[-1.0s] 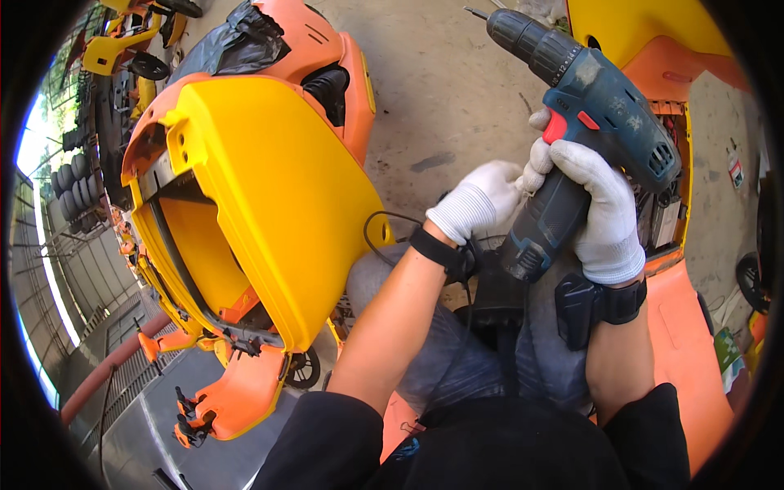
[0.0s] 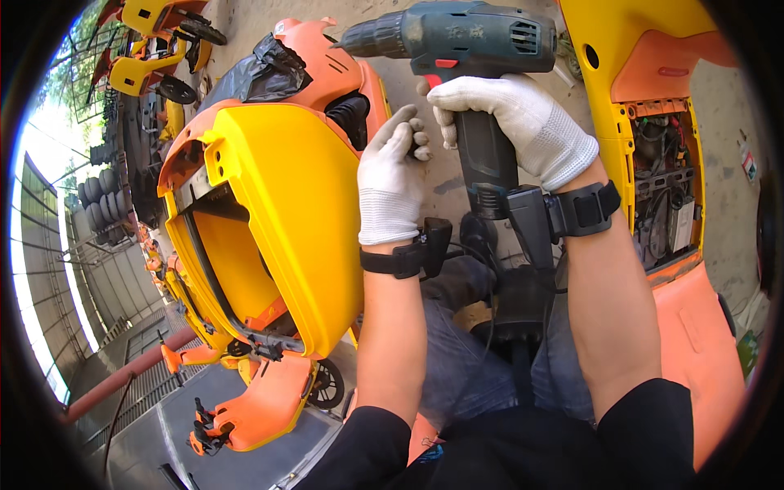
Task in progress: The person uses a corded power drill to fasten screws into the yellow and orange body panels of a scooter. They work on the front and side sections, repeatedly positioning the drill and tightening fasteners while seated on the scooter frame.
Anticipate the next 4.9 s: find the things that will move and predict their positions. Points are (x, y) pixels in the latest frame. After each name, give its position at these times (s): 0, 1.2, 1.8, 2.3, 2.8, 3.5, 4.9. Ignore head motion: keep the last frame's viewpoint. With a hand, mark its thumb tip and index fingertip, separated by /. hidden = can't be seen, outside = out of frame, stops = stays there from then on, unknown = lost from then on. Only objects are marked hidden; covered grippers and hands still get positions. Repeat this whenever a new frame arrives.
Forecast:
teal and black power drill: (472, 43) (454, 45) (434, 32) (506, 33) (496, 59) (506, 70) (487, 55)
small dark screw: hidden hidden hidden hidden (352, 89) (364, 101) (310, 112)
left hand: (400, 122)/(412, 107) (387, 119)/(402, 116) (367, 87)/(379, 90) (357, 79)/(373, 85) (333, 92)/(357, 98) (342, 93)/(365, 106) (407, 132)/(423, 134)
right hand: (446, 94)/(438, 109) (416, 77)/(417, 94) (435, 100)/(425, 85) (518, 106)/(503, 72) (489, 137)/(480, 109) (504, 152)/(491, 122) (484, 138)/(489, 140)

